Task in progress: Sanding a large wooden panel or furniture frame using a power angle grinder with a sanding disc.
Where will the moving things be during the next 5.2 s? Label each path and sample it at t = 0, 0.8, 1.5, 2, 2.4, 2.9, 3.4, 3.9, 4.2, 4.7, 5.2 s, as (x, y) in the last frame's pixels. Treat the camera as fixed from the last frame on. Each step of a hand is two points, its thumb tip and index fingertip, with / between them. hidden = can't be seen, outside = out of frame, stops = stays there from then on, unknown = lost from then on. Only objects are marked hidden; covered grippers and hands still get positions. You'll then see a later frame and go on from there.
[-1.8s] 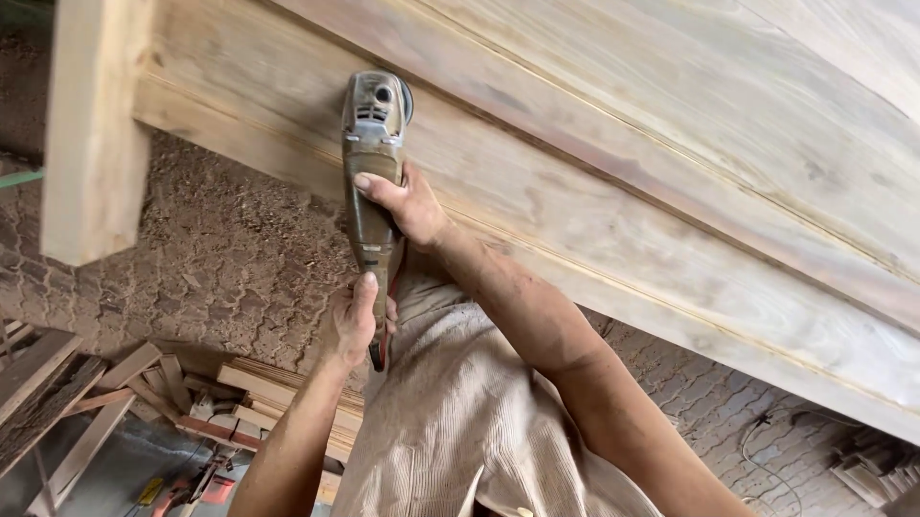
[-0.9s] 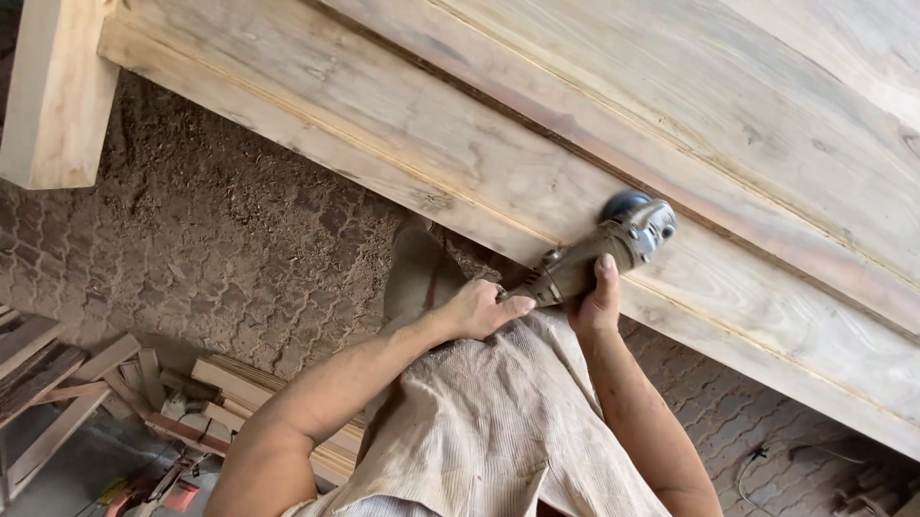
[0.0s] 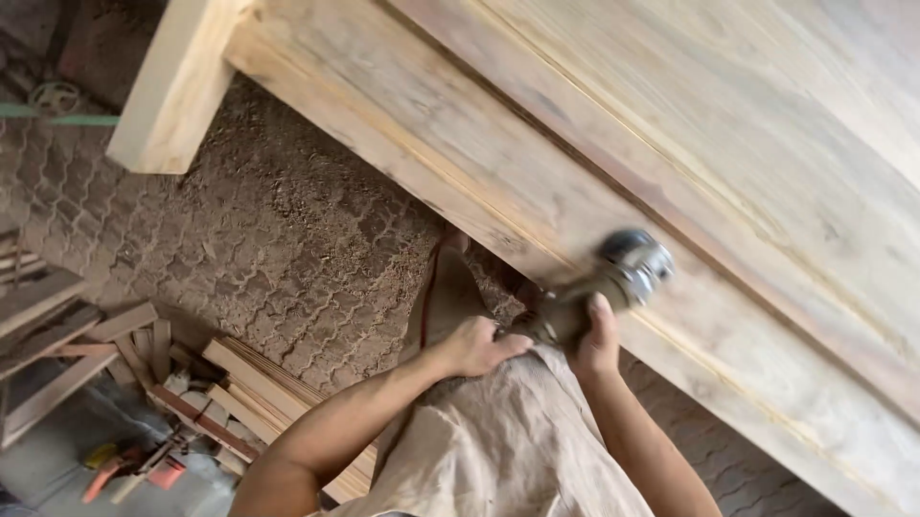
olive-gold angle grinder with sanding disc: (582, 294) (91, 22) (562, 250) (658, 317) (680, 360) (555, 436) outside outside outside outside outside
left hand: (531, 355)/(499, 363) (161, 132)/(207, 189) (465, 295)/(423, 316) (524, 332)/(506, 366) (552, 362)/(537, 377) (431, 405)/(433, 391) (528, 462)/(530, 445) outside outside outside outside
right hand: (598, 293)/(573, 283) (120, 57)/(166, 66) (537, 248)/(529, 241) (614, 297)/(596, 274) (639, 335)/(620, 290) (563, 462)/(551, 417) outside outside outside outside outside

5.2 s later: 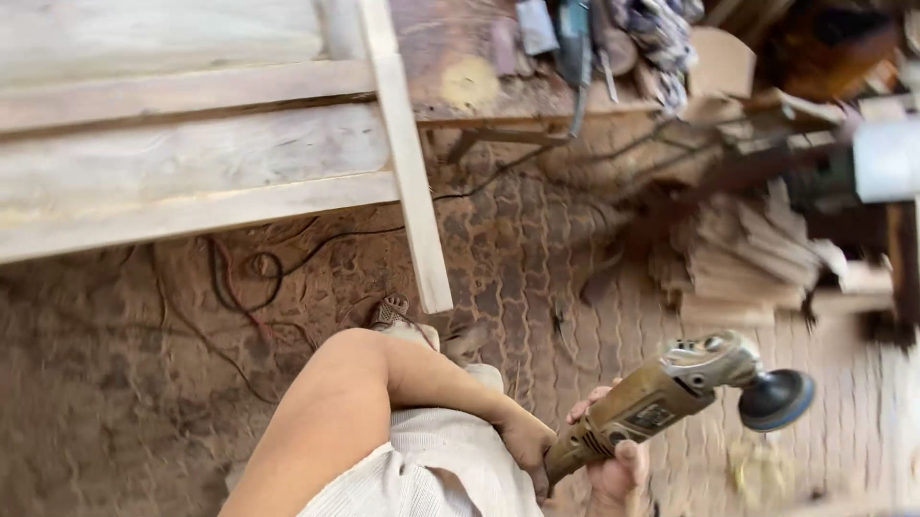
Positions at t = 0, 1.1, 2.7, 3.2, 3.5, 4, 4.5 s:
olive-gold angle grinder with sanding disc: (650, 402) (558, 241) (412, 69) stops
left hand: (533, 457)/(547, 455) (380, 361)/(368, 364) (376, 427)/(394, 420) unknown
right hand: (622, 445)/(618, 381) (559, 274)/(568, 253) (231, 225)/(251, 222) (164, 216)/(201, 199) unknown

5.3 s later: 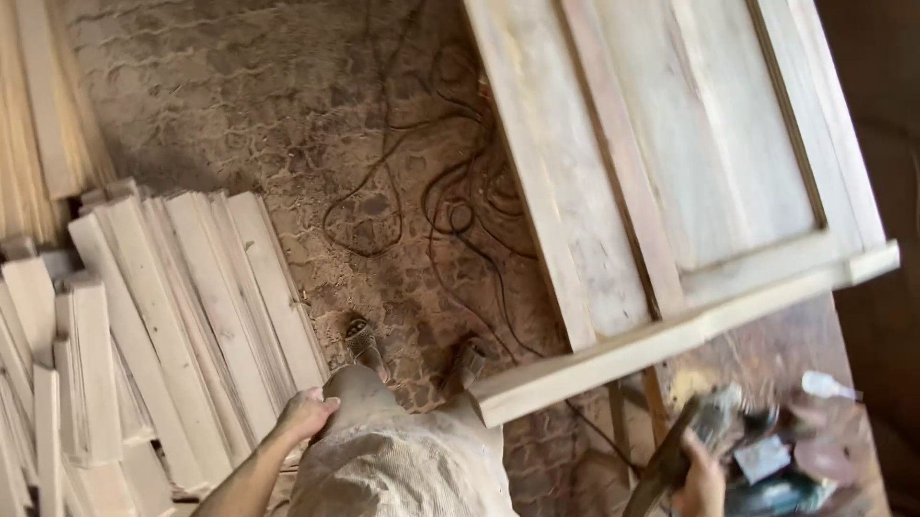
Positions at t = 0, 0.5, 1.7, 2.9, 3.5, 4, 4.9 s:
olive-gold angle grinder with sanding disc: (678, 448) (505, 328) outside outside outside outside outside
left hand: (335, 401)/(323, 401) (307, 265)/(307, 287) outside outside outside outside outside
right hand: (692, 435)/(689, 430) (521, 349)/(515, 341) outside outside outside outside outside

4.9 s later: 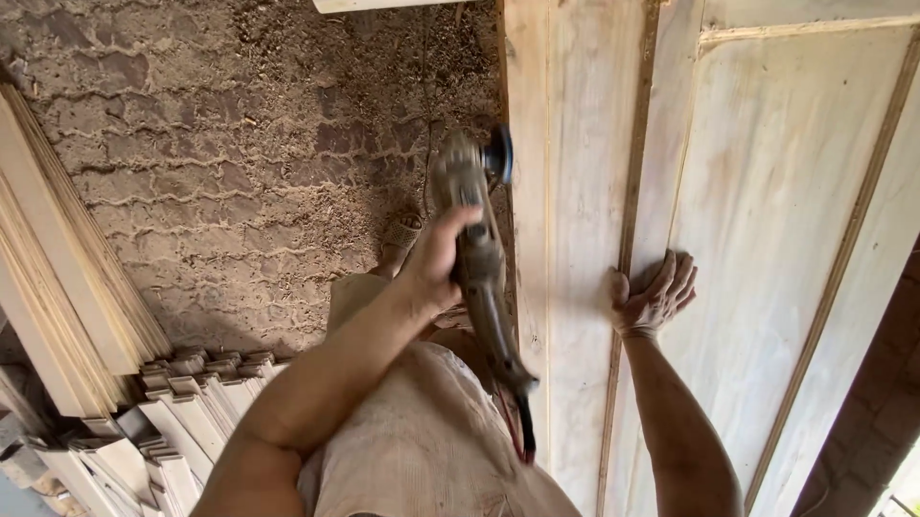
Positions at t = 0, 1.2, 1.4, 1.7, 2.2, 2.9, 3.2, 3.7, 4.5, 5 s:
olive-gold angle grinder with sanding disc: (473, 237) (480, 350) (443, 289) (383, 103) (430, 62) (476, 362) (453, 261) (470, 428) outside (418, 514)
left hand: (478, 216)/(488, 209) (492, 317)/(488, 333) (466, 264)/(456, 259) (412, 111)/(403, 65) (430, 5)/(437, 30) (481, 328)/(485, 334) (458, 245)/(461, 244) (476, 412)/(476, 412) outside/(360, 506) outside/(412, 495)
right hand: (615, 270)/(670, 252) (613, 180)/(675, 153) (609, 208)/(668, 176) (606, 220)/(665, 190) (620, 207)/(674, 181) (592, 324)/(630, 312) (624, 388)/(659, 388) (634, 386)/(665, 388) outside outside/(429, 513)

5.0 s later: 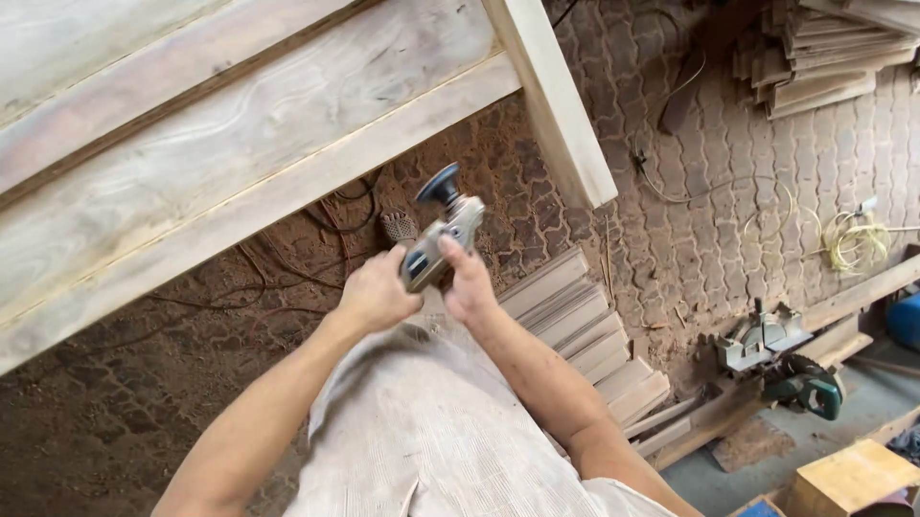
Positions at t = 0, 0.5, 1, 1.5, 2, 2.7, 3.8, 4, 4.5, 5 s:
olive-gold angle grinder with sanding disc: (421, 261) (471, 191) (407, 199) (346, 205) (495, 169) (232, 273) (438, 220) (405, 234) (248, 276) (186, 305)
left hand: (421, 302)/(405, 271) (454, 224)/(450, 195) (388, 232)/(386, 204) (347, 245)/(327, 210) (479, 204)/(475, 174) (230, 315)/(210, 278) (421, 250)/(419, 219) (386, 265)/(385, 232) (242, 312)/(228, 278) (178, 346)/(165, 310)
right hand: (440, 239)/(438, 234) (494, 173)/(482, 173) (431, 170)/(424, 177) (371, 174)/(367, 187) (523, 143)/(507, 154) (263, 245)/(262, 256) (455, 197)/(450, 198) (425, 210)/(424, 210) (271, 251)/(281, 252) (199, 279)/(217, 274)

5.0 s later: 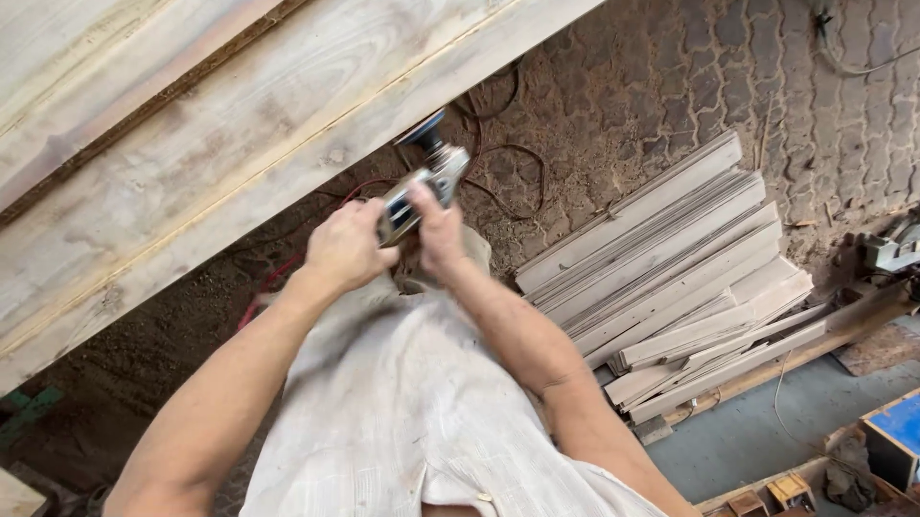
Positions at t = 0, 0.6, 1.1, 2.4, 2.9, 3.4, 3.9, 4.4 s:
olive-gold angle grinder with sanding disc: (398, 214) (505, 201) (576, 147) (216, 328) (321, 266) (306, 303) (178, 361) (70, 424)
left hand: (399, 255)/(380, 220) (450, 266)/(428, 262) (505, 226)/(487, 213) (157, 416)/(141, 405) (257, 344)/(247, 326) (240, 382)/(230, 359) (121, 447)/(110, 429) outside
right hand: (409, 186)/(417, 182) (540, 168)/(536, 164) (618, 106)/(596, 109) (246, 288)/(263, 285) (347, 234)/(354, 233) (328, 265)/(338, 262) (199, 322)/(215, 323) (79, 395)/(116, 380)

